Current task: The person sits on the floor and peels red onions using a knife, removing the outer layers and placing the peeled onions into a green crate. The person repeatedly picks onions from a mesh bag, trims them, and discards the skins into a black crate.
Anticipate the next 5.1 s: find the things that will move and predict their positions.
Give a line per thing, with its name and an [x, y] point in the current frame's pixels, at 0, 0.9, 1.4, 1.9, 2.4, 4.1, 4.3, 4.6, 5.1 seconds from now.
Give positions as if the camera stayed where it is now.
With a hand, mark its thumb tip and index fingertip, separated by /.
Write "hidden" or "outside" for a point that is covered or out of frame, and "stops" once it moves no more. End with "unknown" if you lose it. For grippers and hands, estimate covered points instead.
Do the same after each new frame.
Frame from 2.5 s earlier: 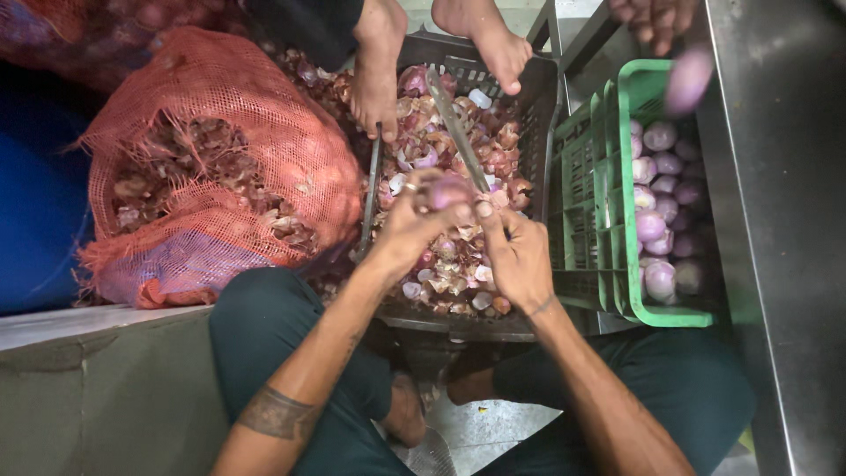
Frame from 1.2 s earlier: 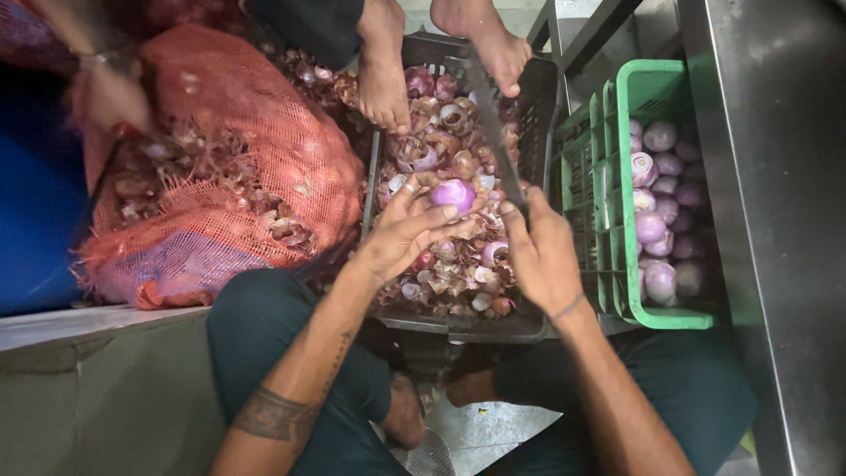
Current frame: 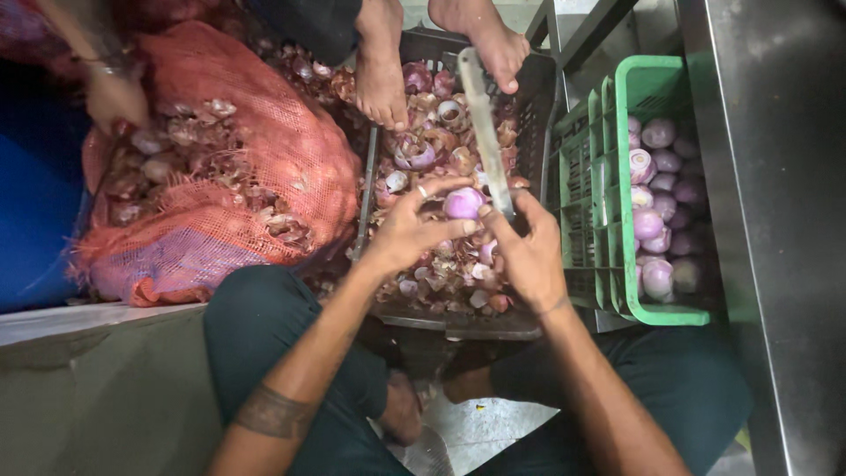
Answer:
long knife: [488, 145] [510, 137] [527, 130] [518, 141] [519, 148] [500, 248] [472, 220] [427, 216] [445, 241]
left hand: [468, 226]/[467, 181] [466, 221]/[468, 191] [463, 217]/[469, 195] [485, 235]/[470, 204] [458, 204]/[463, 188] [624, 262]/[659, 203] unknown
right hand: [487, 213]/[488, 214] [495, 212]/[498, 197] [498, 211]/[522, 197] [494, 216]/[513, 200] [496, 219]/[518, 192] [460, 239]/[479, 229] [460, 227]/[472, 212] [443, 234]/[457, 218] [448, 258]/[464, 244]

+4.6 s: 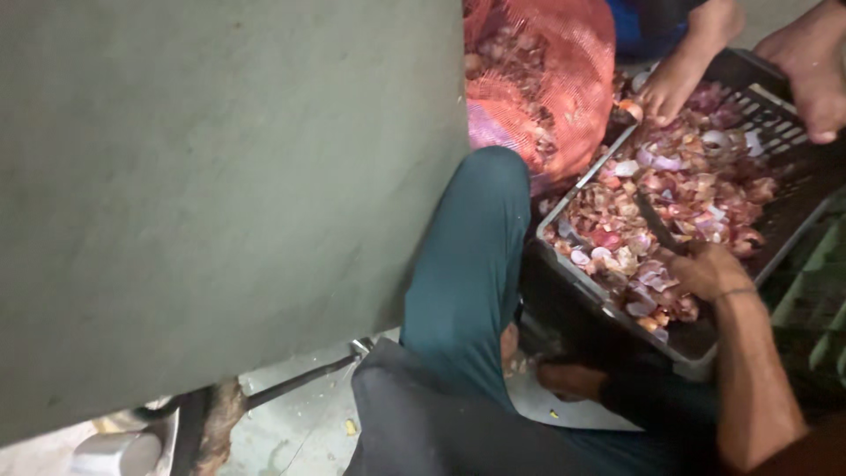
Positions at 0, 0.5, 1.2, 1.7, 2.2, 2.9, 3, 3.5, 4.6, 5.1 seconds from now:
long knife: [664, 233] [682, 258] [741, 258] [758, 256] [809, 236] outside outside [831, 191] outside outside
red onion: hidden hidden hidden hidden [691, 135] [798, 220] [805, 219] [798, 221] [836, 231] [826, 233]
right hand: [669, 255]/[687, 256] [678, 272]/[692, 276] [737, 295]/[764, 281] [743, 277]/[777, 279] [811, 279]/[790, 296] [817, 242]/[830, 249] [826, 247]/[832, 250] outside/[829, 263] [830, 246]/[845, 259] [836, 241]/[813, 254]

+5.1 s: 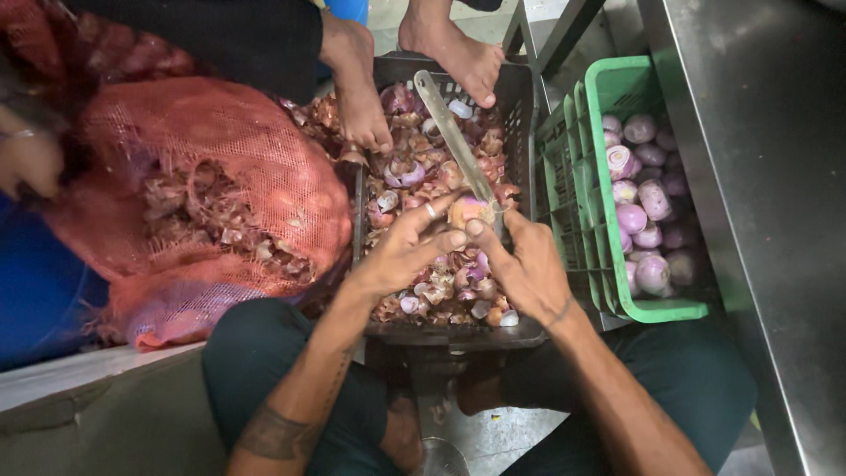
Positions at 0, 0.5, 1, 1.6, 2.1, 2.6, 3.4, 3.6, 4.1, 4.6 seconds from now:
long knife: [463, 156] [492, 143] [471, 154] [467, 160] [453, 154] [469, 155] [483, 137] [486, 150] [436, 175] [432, 182]
red onion: [469, 216] [436, 188] [460, 205] [465, 208] [464, 213] [435, 192] [449, 229] [446, 214] [451, 221] [453, 224]
left hand: [459, 237]/[469, 192] [440, 204]/[429, 166] [439, 215]/[461, 185] [445, 225]/[468, 189] [452, 231]/[459, 183] [431, 201]/[434, 164] [443, 221]/[463, 216] [432, 212]/[456, 196] [444, 244]/[455, 191] [443, 241]/[461, 199]
right hand: [473, 226]/[481, 230] [516, 204]/[526, 230] [465, 234]/[476, 225] [464, 238]/[470, 229] [472, 219]/[479, 252] [514, 202]/[502, 226] [485, 222]/[491, 217] [495, 211]/[505, 205] [465, 250]/[486, 225] [462, 246]/[483, 219]

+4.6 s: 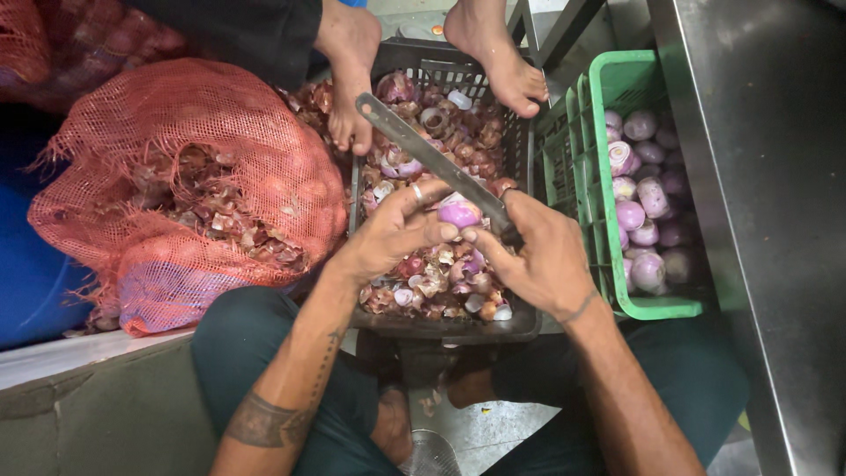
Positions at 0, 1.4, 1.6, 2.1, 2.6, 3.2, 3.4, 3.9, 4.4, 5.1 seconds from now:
long knife: [439, 167] [464, 155] [493, 130] [457, 152] [464, 152] [489, 139] [504, 133] [526, 134] [427, 235] [428, 252]
red onion: [459, 212] [444, 183] [443, 185] [449, 224] [462, 230] [468, 205] [470, 214] [445, 204] [635, 181] [676, 238]
left hand: [448, 229]/[467, 185] [459, 209]/[448, 161] [456, 214]/[440, 155] [472, 258]/[442, 197] [469, 252]/[452, 209] [465, 221]/[465, 184] [464, 226]/[470, 189] [425, 201]/[438, 173] [604, 190]/[598, 144] [237, 157]/[221, 157]
right hand: [468, 234]/[491, 207] [504, 211]/[512, 253] [520, 191]/[518, 223] [473, 244]/[463, 213] [482, 242]/[469, 213] [491, 221]/[502, 197] [512, 211]/[529, 205] [515, 201]/[550, 195] [453, 278]/[449, 244] [438, 276]/[462, 259]

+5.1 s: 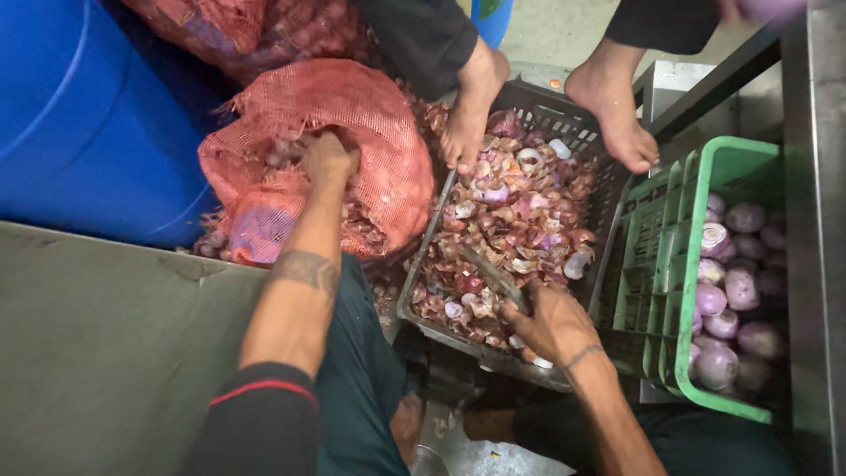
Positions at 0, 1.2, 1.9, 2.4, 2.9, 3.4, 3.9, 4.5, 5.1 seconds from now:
long knife: [500, 283] [528, 271] [575, 208] [597, 197] [590, 196] [570, 192] [563, 200] [615, 209] [567, 205]
red onion: hidden [328, 163] [535, 236] [540, 248] [549, 251] [527, 253] [527, 254] [529, 256] [540, 253]
left hand: [354, 157]/[341, 154] [351, 160]/[346, 156] [521, 258]/[532, 207] [533, 256]/[536, 208] [534, 254]/[528, 197] [525, 246]/[542, 234] [525, 245]/[542, 239] [522, 268]/[530, 219] [534, 284]/[549, 229]
right hand: [504, 308]/[529, 300] [532, 303]/[549, 294] [555, 268]/[563, 249] [568, 252]/[567, 252] [553, 261]/[564, 243] [545, 271]/[556, 252] [550, 273]/[561, 255] [595, 259]/[611, 270] [545, 266]/[565, 263]

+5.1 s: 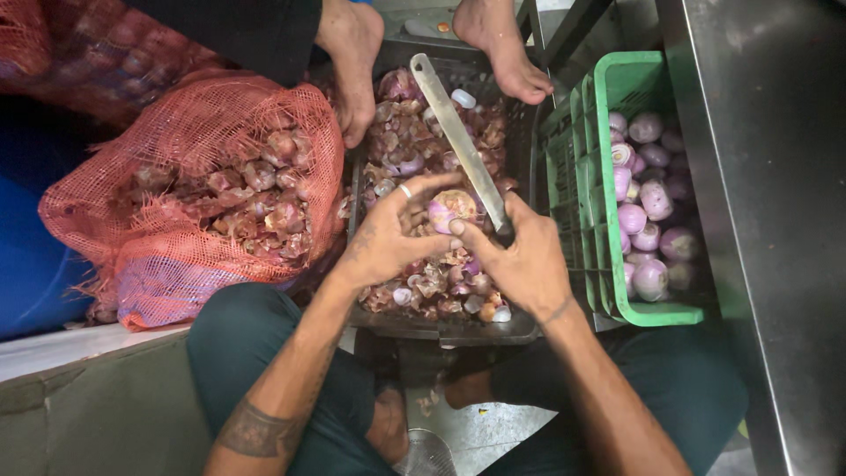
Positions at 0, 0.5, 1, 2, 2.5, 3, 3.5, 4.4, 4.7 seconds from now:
long knife: [464, 151] [447, 152] [416, 165] [461, 146] [460, 146] [455, 147] [487, 139] [441, 159] [436, 164]
red onion: [452, 212] [452, 214] [442, 187] [461, 209] [463, 202] [464, 196] [439, 190] [450, 205] [452, 207]
left hand: [453, 247]/[456, 182] [457, 246]/[459, 192] [451, 216]/[443, 169] [448, 233]/[463, 178] [450, 231]/[461, 176] [457, 225]/[459, 169] [445, 214]/[425, 161] [443, 227]/[450, 174] [442, 225]/[449, 178]
right hand: [456, 226]/[481, 214] [457, 223]/[469, 219] [462, 218]/[475, 243] [463, 236]/[483, 216] [467, 230]/[471, 222] [472, 211]/[479, 249] [513, 194]/[529, 219] [462, 239]/[491, 197] [462, 239]/[497, 217]

